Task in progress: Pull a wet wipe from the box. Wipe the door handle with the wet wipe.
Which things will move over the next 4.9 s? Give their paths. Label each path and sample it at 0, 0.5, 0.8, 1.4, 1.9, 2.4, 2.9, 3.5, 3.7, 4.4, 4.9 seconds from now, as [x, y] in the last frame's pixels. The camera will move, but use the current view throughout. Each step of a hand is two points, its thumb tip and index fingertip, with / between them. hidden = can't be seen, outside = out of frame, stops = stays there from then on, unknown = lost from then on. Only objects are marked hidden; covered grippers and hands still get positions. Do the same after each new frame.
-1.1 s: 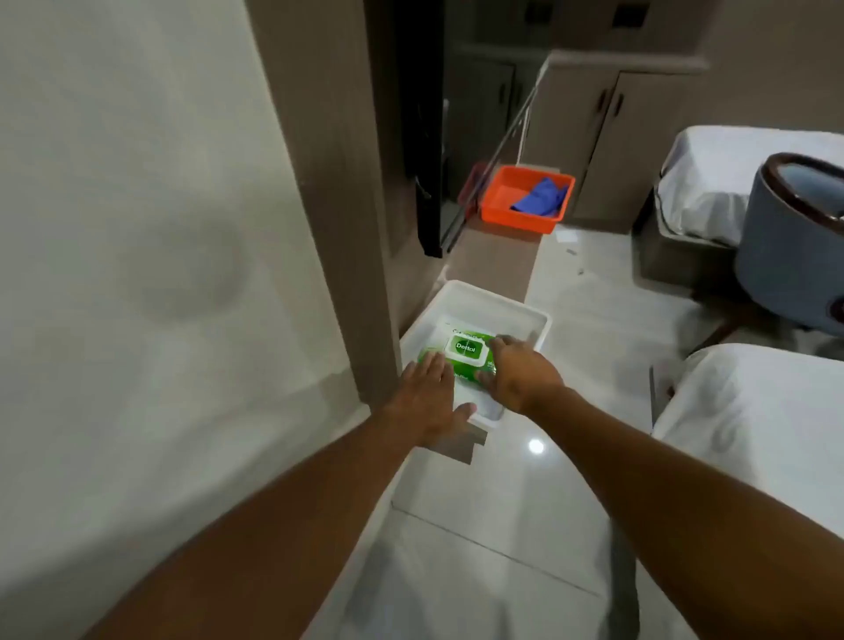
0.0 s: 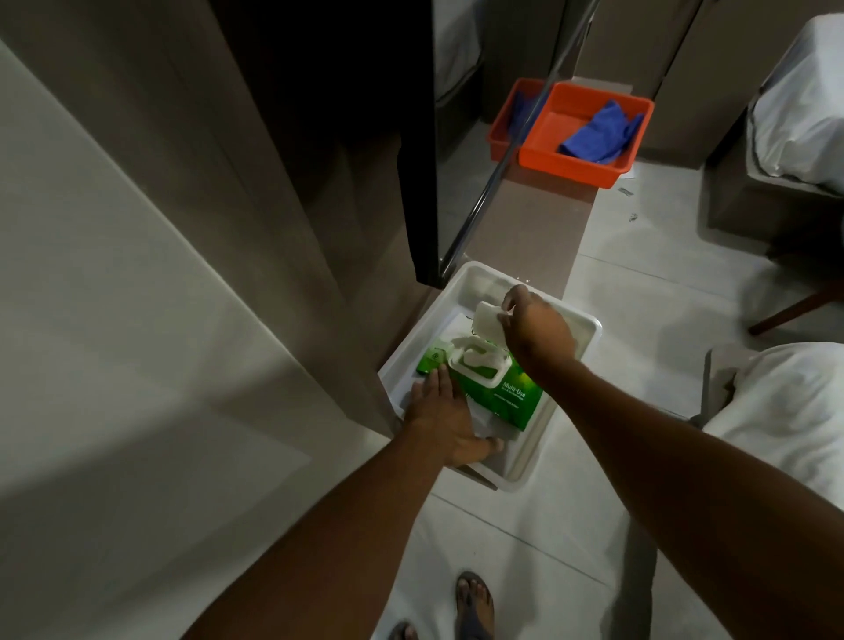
green wet wipe pack with white flip lid: [484, 375] [486, 379] [482, 376] [491, 399] [491, 399] hidden hidden hidden hidden hidden hidden
white wet wipe: hidden hidden [477, 350] [460, 370] outside hidden hidden hidden hidden hidden hidden
left hand: [502, 440]/[455, 368] [500, 438]/[457, 367] [501, 437]/[457, 367] [465, 395]/[432, 369] outside unknown
right hand: [501, 316]/[506, 315] [470, 355]/[473, 353] [489, 341]/[488, 346] [479, 352]/[470, 367] outside unknown

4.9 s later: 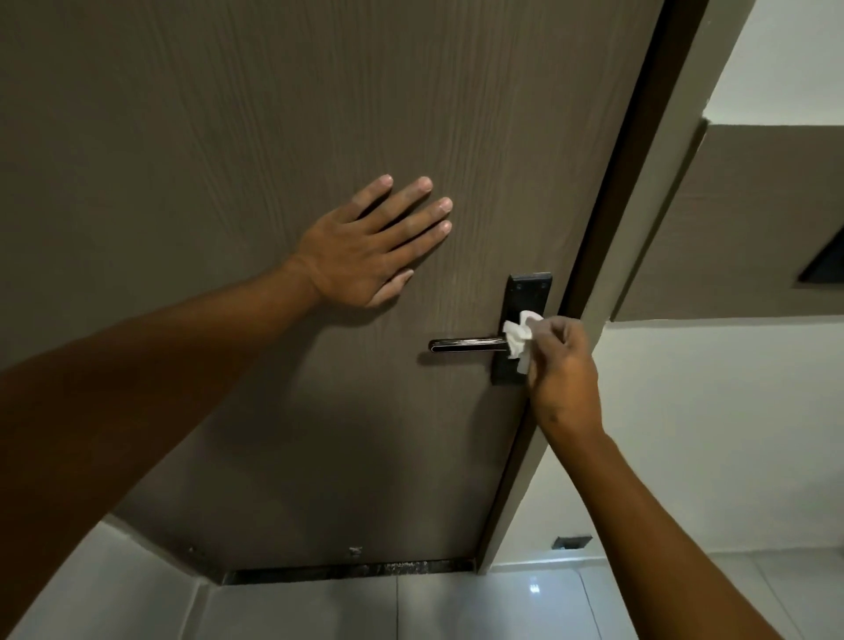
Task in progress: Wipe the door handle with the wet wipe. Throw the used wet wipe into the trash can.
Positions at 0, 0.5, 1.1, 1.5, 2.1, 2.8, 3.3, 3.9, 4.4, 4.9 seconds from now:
white wet wipe: [521, 337] [427, 360] [535, 332] [453, 345] [509, 364] [412, 344] [541, 322] [544, 345] outside outside
left hand: [412, 258]/[443, 205] [409, 262]/[442, 210] [411, 262]/[443, 209] [409, 261]/[442, 209] [408, 261]/[441, 207] [407, 261]/[441, 209] [409, 264]/[443, 211] [567, 357]/[569, 335] outside outside
right hand: [536, 325]/[533, 327] [443, 349]/[444, 334] [539, 338]/[544, 317] [426, 369]/[446, 330] [527, 361]/[520, 345] [421, 333]/[420, 327] [544, 333]/[550, 322] [574, 354]/[580, 347] outside outside

